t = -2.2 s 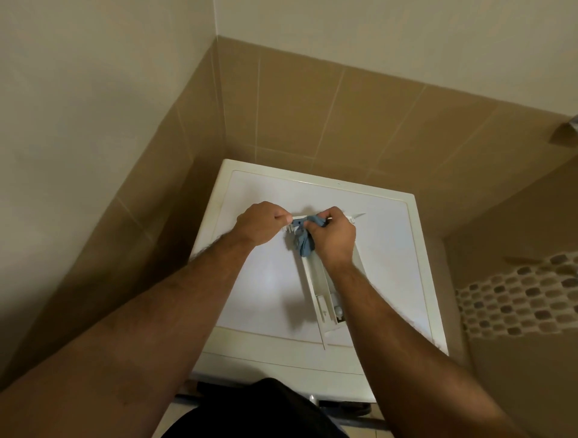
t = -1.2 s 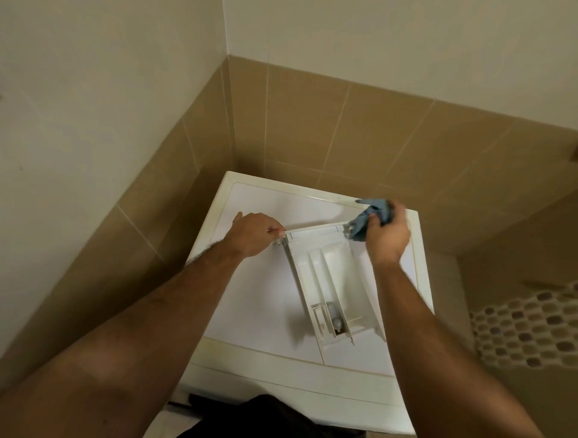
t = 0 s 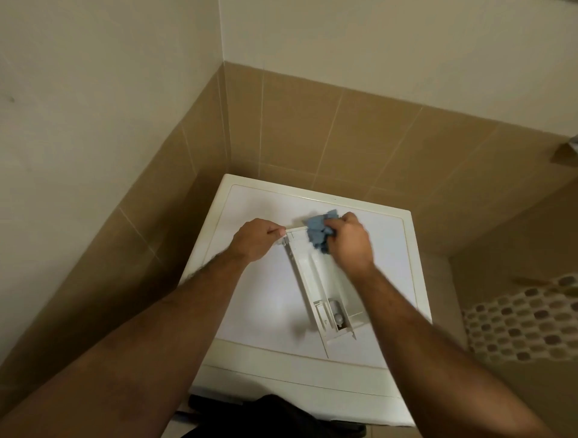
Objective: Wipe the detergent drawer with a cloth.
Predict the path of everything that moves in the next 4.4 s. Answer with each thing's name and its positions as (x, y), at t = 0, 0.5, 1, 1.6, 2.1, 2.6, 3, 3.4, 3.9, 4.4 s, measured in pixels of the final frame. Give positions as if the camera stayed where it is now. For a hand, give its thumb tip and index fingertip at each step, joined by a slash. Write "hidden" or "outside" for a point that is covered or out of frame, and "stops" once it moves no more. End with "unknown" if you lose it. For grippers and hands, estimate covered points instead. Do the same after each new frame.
white detergent drawer: (328, 282) (329, 279) (327, 279) (296, 229) (288, 239) (288, 256) (287, 277) (282, 276) (265, 275) (273, 276)
blue cloth: (321, 230) (355, 266) (370, 303) (325, 215) (324, 234) (316, 271) (341, 300) (325, 277) (286, 263) (285, 255)
left hand: (283, 230)/(278, 233) (284, 227)/(278, 229) (279, 229)/(275, 229) (235, 197)/(249, 217) (256, 204)/(253, 213) (248, 267)/(250, 253) (238, 312)/(242, 283) (225, 250)/(223, 230) (259, 238)/(245, 218) (253, 244)/(247, 215)
right hand: (331, 236)/(324, 227) (361, 266)/(363, 266) (361, 301)/(366, 299) (345, 239)/(330, 219) (341, 257)/(326, 234) (327, 293)/(321, 269) (333, 308)/(351, 282) (324, 281)/(327, 270) (292, 265)/(287, 252) (291, 245)/(288, 253)

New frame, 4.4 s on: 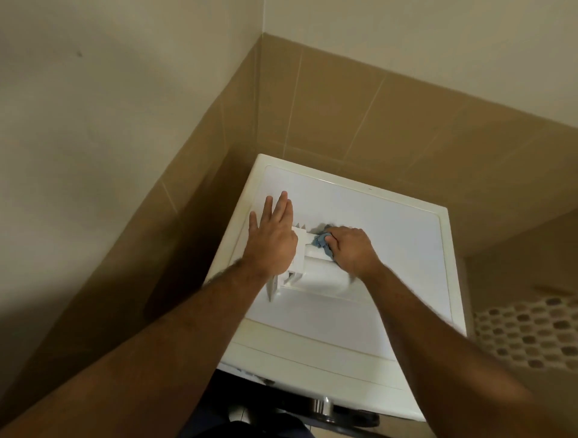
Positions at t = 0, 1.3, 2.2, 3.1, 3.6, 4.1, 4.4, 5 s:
white detergent drawer: (312, 264) (325, 271) (327, 271) (323, 272) (319, 272) (325, 273) (325, 276) (323, 271)
blue cloth: (322, 243) (343, 247) (374, 257) (321, 254) (316, 250) (318, 279) (309, 272) (320, 278)
left hand: (294, 229)/(289, 198) (306, 229)/(290, 197) (307, 230)/(291, 198) (304, 229)/(286, 197) (305, 229)/(286, 197) (304, 229)/(289, 197) (303, 230)/(290, 198) (303, 234)/(292, 200)
right hand: (330, 233)/(324, 241) (342, 245)/(335, 240) (380, 260)/(372, 253) (324, 255)/(320, 237) (318, 255)/(315, 234) (329, 292)/(323, 264) (311, 277)/(319, 249) (320, 293)/(335, 269)

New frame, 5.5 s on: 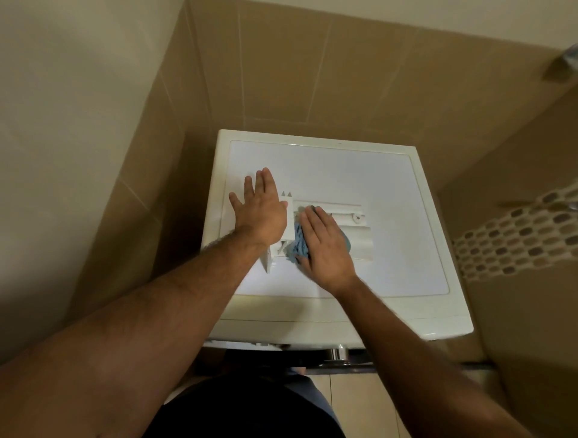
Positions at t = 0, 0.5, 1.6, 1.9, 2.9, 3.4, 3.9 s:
white detergent drawer: (312, 232) (311, 230) (313, 228) (318, 226) (319, 237) (324, 230) (323, 231)
blue cloth: (301, 241) (336, 248) (356, 247) (366, 266) (325, 227) (323, 205) (313, 207)
left hand: (283, 200)/(264, 169) (285, 200)/(266, 168) (281, 198)/(261, 169) (282, 197)/(262, 168) (276, 199)/(274, 200) (281, 187)/(280, 189) (283, 186)/(282, 191)
right hand: (295, 251)/(304, 215) (348, 254)/(345, 224) (361, 274)/(357, 244) (367, 290)/(352, 270) (329, 234)/(323, 214) (326, 203)/(326, 203) (320, 218)/(313, 219)

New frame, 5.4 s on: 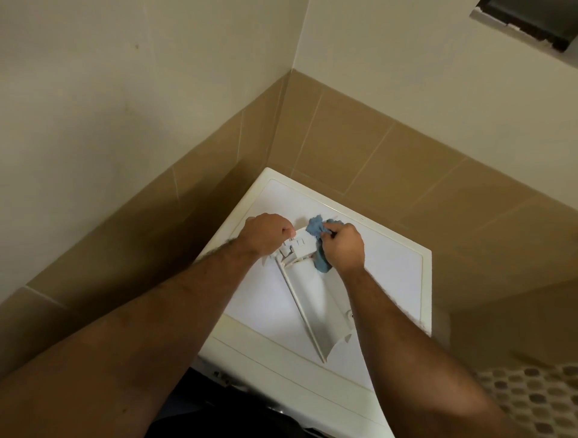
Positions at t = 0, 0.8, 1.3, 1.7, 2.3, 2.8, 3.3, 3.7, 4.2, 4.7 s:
blue cloth: (320, 239) (336, 252) (334, 263) (350, 217) (336, 217) (337, 256) (319, 224) (317, 222) (322, 238) (307, 230)
left hand: (291, 229)/(285, 234) (284, 224)/(286, 224) (285, 224)/(286, 224) (284, 224)/(285, 225) (280, 226)/(284, 228) (278, 228)/(284, 229) (284, 227)/(285, 217) (274, 224)/(270, 227) (283, 223)/(283, 223) (282, 227)/(282, 229)
right hand: (325, 233)/(324, 229) (344, 237)/(342, 241) (340, 256)/(336, 257) (356, 215)/(347, 216) (345, 227)/(333, 218) (339, 249)/(336, 245) (332, 228)/(326, 223) (331, 234)/(325, 226) (336, 243)/(330, 234) (319, 229)/(317, 223)

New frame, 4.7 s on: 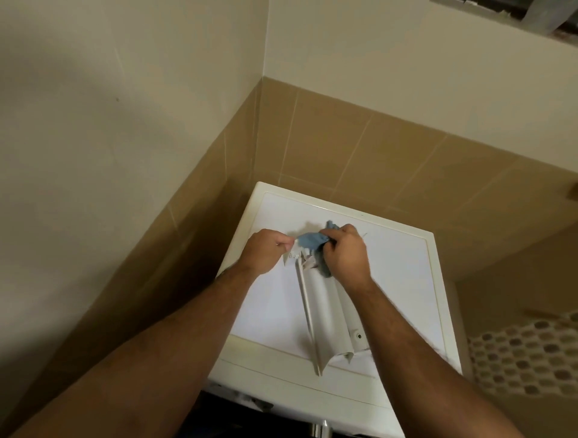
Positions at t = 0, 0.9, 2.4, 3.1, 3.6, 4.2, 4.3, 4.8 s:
white detergent drawer: (328, 298) (321, 298) (337, 240) (335, 244) (336, 240) (326, 244) (326, 243) (331, 243)
blue cloth: (316, 242) (318, 255) (365, 254) (427, 249) (402, 152) (317, 189) (317, 190) (326, 186)
left hand: (291, 244)/(291, 244) (288, 244)/(292, 239) (298, 173)/(318, 194) (297, 183)/(318, 191) (292, 194)/(313, 196) (295, 186)/(300, 190) (295, 182)/(293, 173) (311, 195)/(311, 177)
right hand: (329, 239)/(324, 232) (325, 268)/(320, 257) (359, 246)/(367, 231) (433, 232)/(441, 229) (399, 136)/(395, 129) (325, 175)/(320, 182) (329, 186)/(320, 184) (337, 188)/(330, 181)

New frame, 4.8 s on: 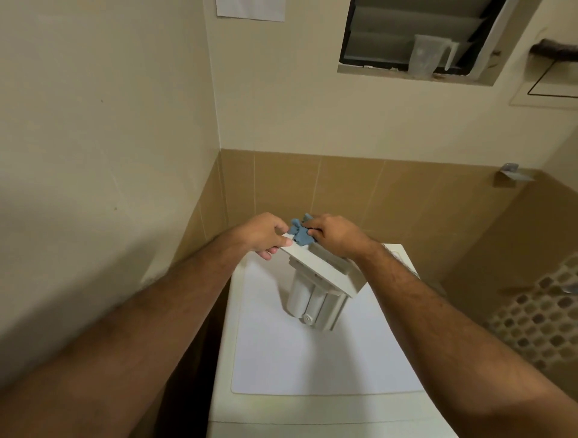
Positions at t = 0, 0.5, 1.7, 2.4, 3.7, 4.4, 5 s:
white detergent drawer: (318, 278) (320, 274) (333, 273) (347, 272) (361, 267) (369, 277) (371, 265)
blue cloth: (301, 231) (326, 244) (330, 229) (350, 248) (390, 263) (392, 260) (394, 243)
left hand: (290, 242)/(286, 227) (292, 232)/(289, 234) (310, 242)/(304, 243) (324, 230)/(308, 230) (328, 252)/(310, 238) (356, 276)/(358, 238) (364, 265)/(349, 245)
right hand: (310, 231)/(303, 226) (337, 244)/(327, 238) (338, 232)/(332, 228) (361, 245)/(349, 232) (390, 265)/(397, 244) (396, 264)/(402, 242) (404, 250)/(404, 235)

